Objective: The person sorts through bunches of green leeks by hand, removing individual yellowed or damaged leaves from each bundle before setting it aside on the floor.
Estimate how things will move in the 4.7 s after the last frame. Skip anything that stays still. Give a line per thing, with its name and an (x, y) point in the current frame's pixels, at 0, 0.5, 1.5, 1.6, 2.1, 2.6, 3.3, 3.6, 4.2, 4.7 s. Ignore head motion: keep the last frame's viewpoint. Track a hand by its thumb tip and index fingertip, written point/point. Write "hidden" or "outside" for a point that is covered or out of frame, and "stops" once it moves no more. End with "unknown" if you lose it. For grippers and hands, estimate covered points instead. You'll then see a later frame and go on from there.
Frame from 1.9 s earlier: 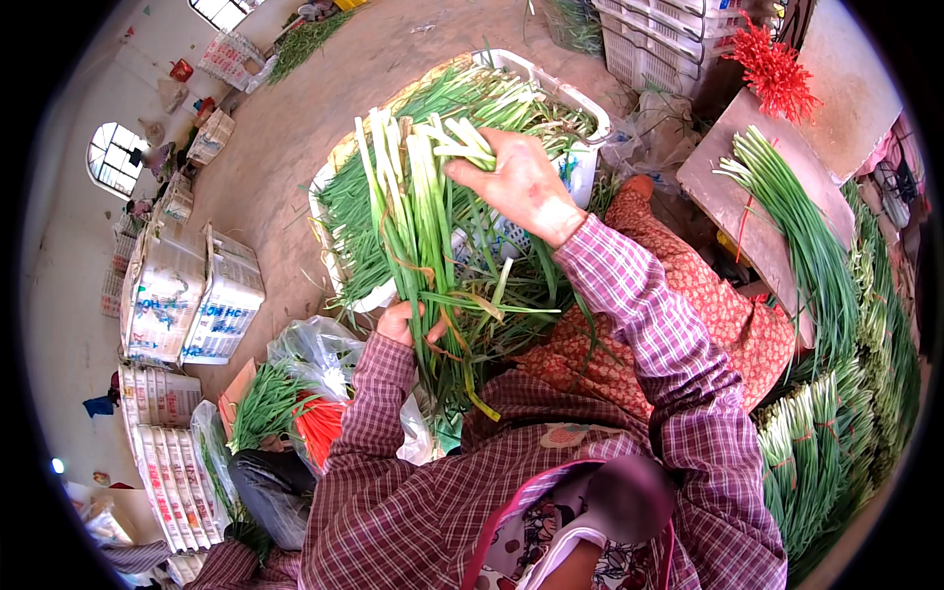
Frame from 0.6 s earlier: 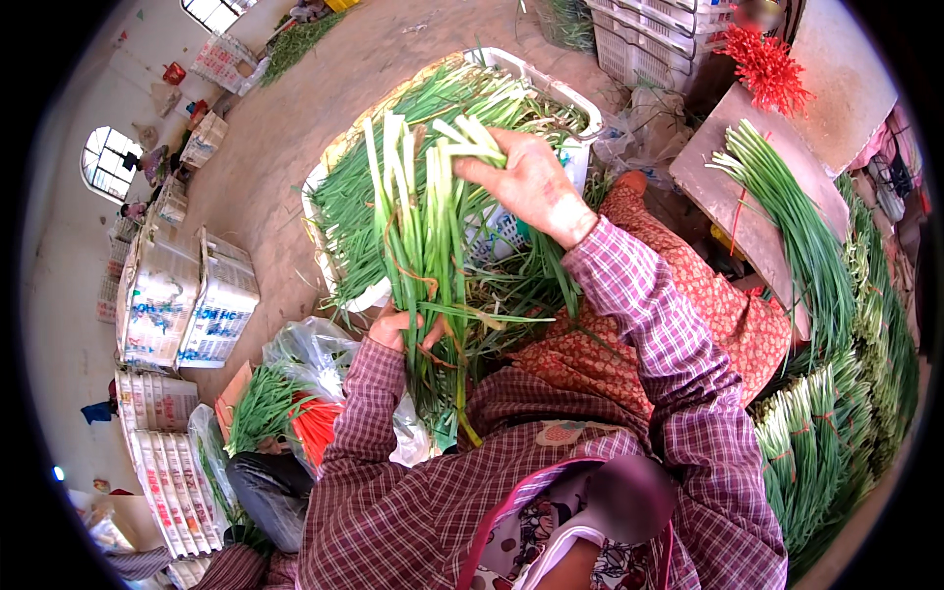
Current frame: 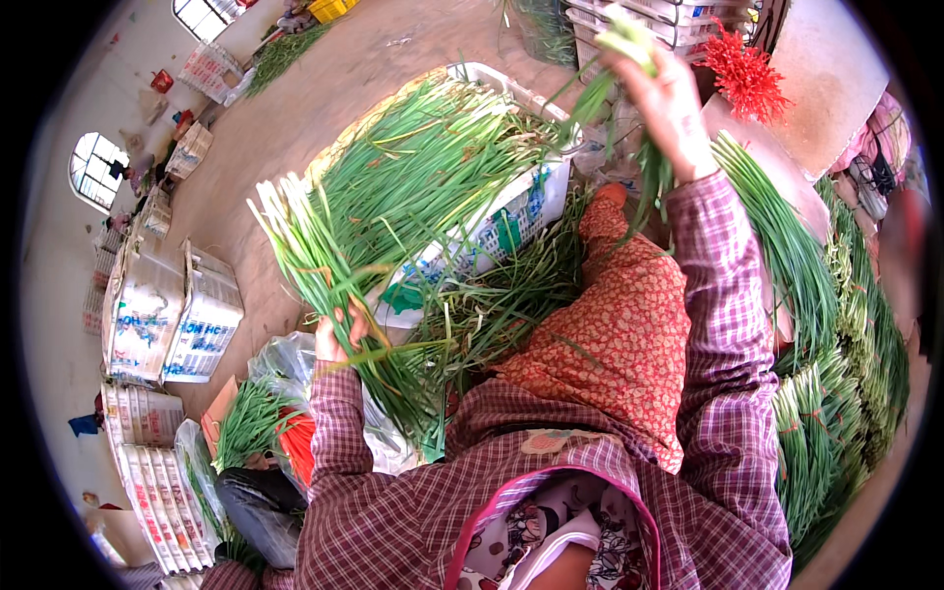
bunch of green leeks with yellowed leaves: (327, 285) (408, 205) (388, 217) (379, 219) (396, 225) (388, 234) (363, 263) (369, 252) (349, 274) (379, 270)
bunch of clean green leeks: (646, 125) (515, 233) (523, 238) (547, 212) (520, 232) (543, 230) (569, 201) (548, 166) (595, 173) (492, 231)
left hand: (333, 309)/(350, 312) (424, 232)/(430, 198) (415, 249)/(414, 240) (404, 254)/(406, 247) (419, 264)/(424, 234) (397, 272)/(408, 243) (378, 298)/(379, 281) (397, 297)/(394, 286) (368, 314)/(370, 297) (392, 306)/(400, 291)
right hand: (613, 55)/(605, 37) (447, 200)/(437, 183) (493, 217)/(490, 196) (524, 186)/(525, 171) (436, 178)/(455, 130) (471, 160)/(472, 140) (516, 125)/(510, 104) (436, 182)/(436, 156) (545, 103)/(549, 84) (433, 145)/(432, 135)

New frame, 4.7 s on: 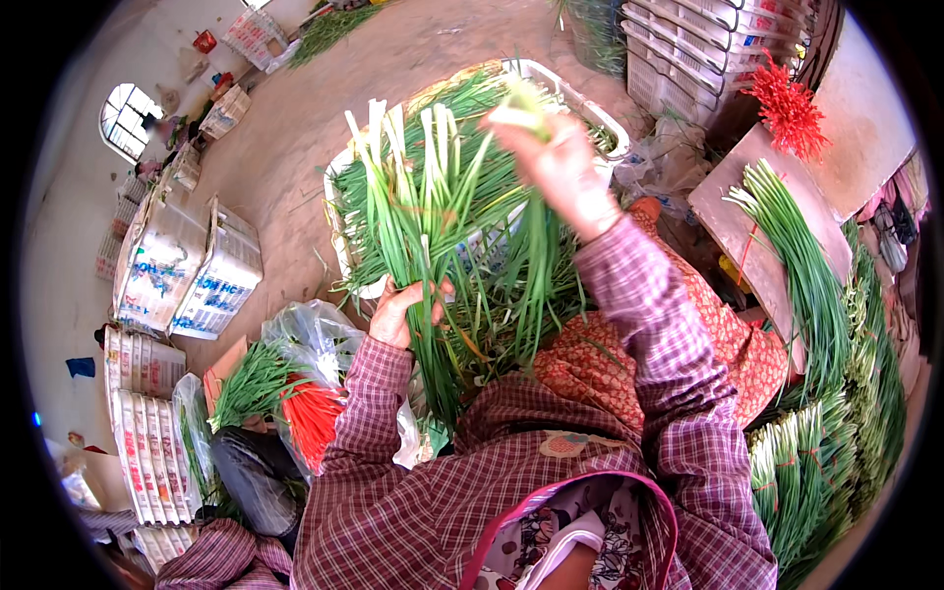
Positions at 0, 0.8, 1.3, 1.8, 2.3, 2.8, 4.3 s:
bunch of green leeks with yellowed leaves: (416, 248) (423, 251) (435, 256) (388, 259) (415, 250) (408, 256) (417, 257)
bunch of clean green leeks: (540, 221) (536, 237) (534, 248) (654, 169) (552, 237) (547, 238) (595, 217)
left hand: (424, 285)/(433, 272) (427, 284)/(450, 288) (439, 284)/(456, 266) (386, 285)/(412, 270) (420, 293)/(430, 263) (411, 295)/(432, 286) (430, 289)/(435, 277)
right hand: (495, 129)/(492, 120) (455, 172)/(462, 149) (475, 173)/(473, 160) (713, 63)/(698, 50) (484, 148)/(493, 139) (493, 152)/(491, 136) (557, 124)/(547, 117)

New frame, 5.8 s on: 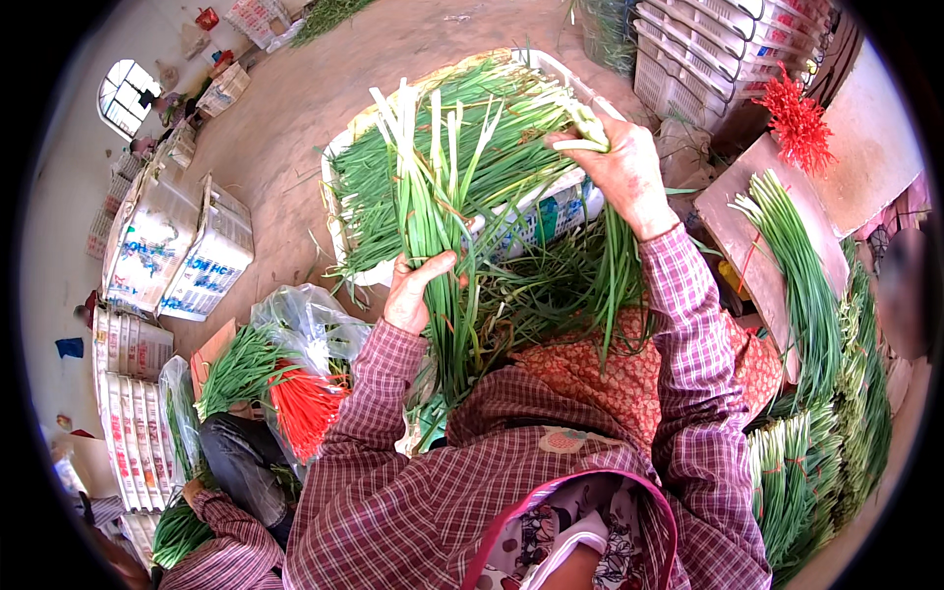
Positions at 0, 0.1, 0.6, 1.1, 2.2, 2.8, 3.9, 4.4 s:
bunch of green leeks with yellowed leaves: (431, 236) (436, 236) (411, 243) (451, 236) (425, 242) (414, 255) (400, 245) (451, 244)
bunch of clean green leeks: (617, 236) (599, 238) (682, 168) (560, 253) (596, 187) (629, 180) (705, 165) (551, 244)
left hand: (451, 260)/(450, 231) (458, 260)/(455, 240) (429, 258)/(432, 245) (468, 263)/(467, 245) (449, 262)/(446, 249) (426, 284)/(425, 269) (425, 266)/(422, 250) (471, 272)/(471, 252)
right hand: (553, 144)/(568, 127) (525, 147)/(536, 127) (760, 58)/(742, 53) (480, 174)/(492, 160) (519, 183)/(514, 177) (568, 149)/(571, 149) (739, 65)/(725, 46) (466, 189)/(473, 173)

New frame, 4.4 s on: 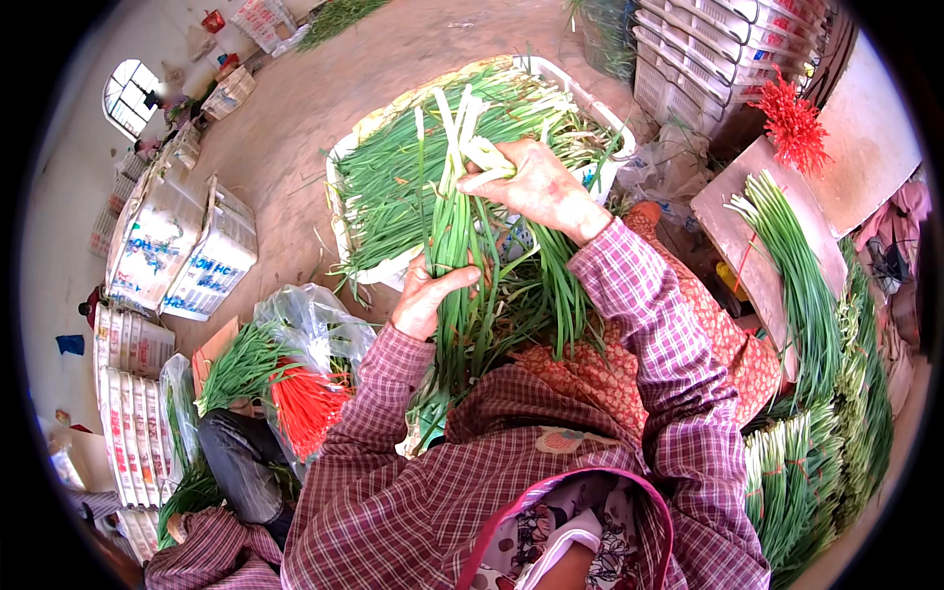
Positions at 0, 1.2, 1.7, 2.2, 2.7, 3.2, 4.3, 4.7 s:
bunch of green leeks with yellowed leaves: (451, 243) (447, 246) (425, 233) (446, 236) (422, 238) (427, 228) (451, 219) (473, 238)
bunch of clean green leeks: (549, 243) (547, 234) (603, 226) (543, 255) (605, 238) (633, 204) (619, 213) (598, 201)
left hand: (471, 271)/(471, 252) (454, 237)/(457, 221) (437, 218)/(436, 208) (458, 216)/(453, 203) (434, 221)/(433, 215) (435, 217)/(438, 209) (459, 200)/(466, 201) (486, 225)/(490, 227)
right hand: (466, 189)/(473, 175) (488, 155)/(493, 139) (556, 123)/(553, 113) (473, 191)/(479, 176) (566, 140)/(576, 126) (648, 84)/(645, 76) (630, 106)/(628, 98) (532, 123)/(534, 113)

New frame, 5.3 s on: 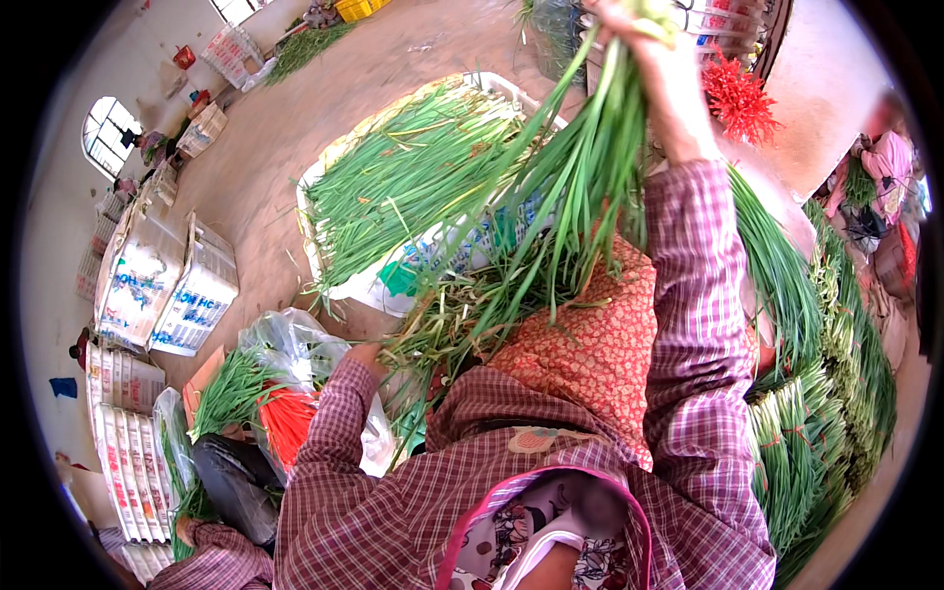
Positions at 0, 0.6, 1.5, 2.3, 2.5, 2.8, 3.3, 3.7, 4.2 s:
bunch of clean green leeks: (597, 147) (545, 189) (498, 223) (479, 206) (460, 189) (491, 207) (511, 228) (535, 240) (514, 253)
left hand: (387, 365)/(382, 345) (473, 215)/(438, 122) (525, 228)/(524, 194) (497, 191)/(494, 164) (477, 156)/(478, 129) (515, 178)/(509, 149) (540, 201)/(531, 168) (553, 238)/(569, 198) (512, 155)/(528, 159)
right hand: (585, 28)/(579, 14) (522, 92)/(522, 85) (557, 53)/(558, 64) (511, 83)/(517, 74) (570, 63)/(573, 67) (532, 74)/(540, 68) (508, 56)/(514, 39) (470, 91)/(468, 87) (471, 89)/(462, 53)

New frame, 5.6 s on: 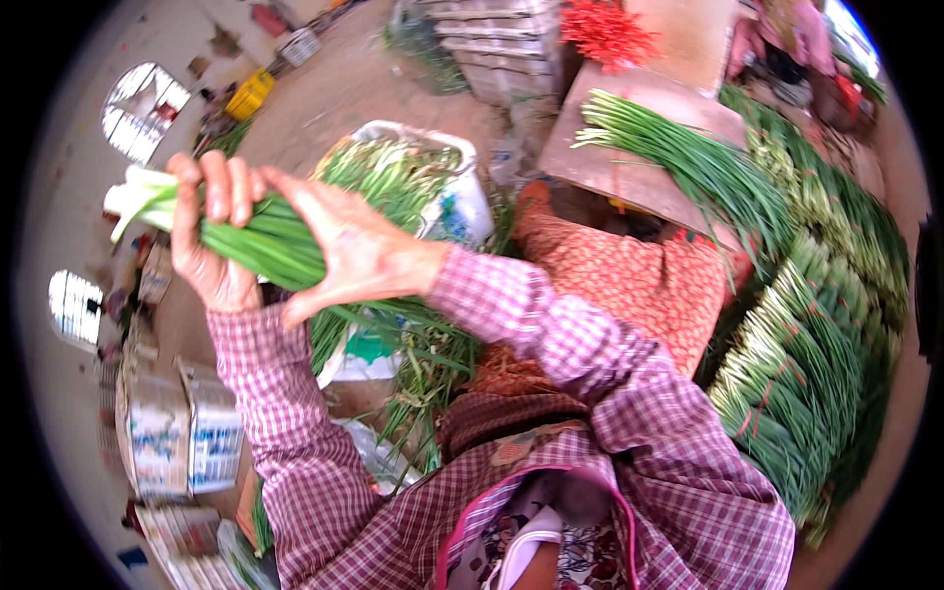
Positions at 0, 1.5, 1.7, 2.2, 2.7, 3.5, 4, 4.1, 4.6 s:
bunch of clean green leeks: (265, 239) (642, 119) (616, 105) stops
large bunch of untrimmed green leeks: hidden (370, 233) (370, 233) (373, 218) (340, 211) (349, 212) (378, 245) (379, 237) (395, 87)
left hand: (186, 182)/(198, 181) (391, 217)/(384, 214) (399, 195)/(372, 181) (380, 192)/(358, 183) (321, 198)/(308, 186) (364, 219)/(338, 192) (387, 209)/(398, 208) (386, 230)/(393, 226) (315, 234)/(316, 225)
right hand: (299, 303)/(284, 161) (655, 122)/(663, 89) (611, 150)/(614, 124) (528, 184)/(525, 170) (374, 185)/(377, 156) (326, 192)/(334, 174) (364, 203)/(373, 186) (367, 179)/(378, 163) outside

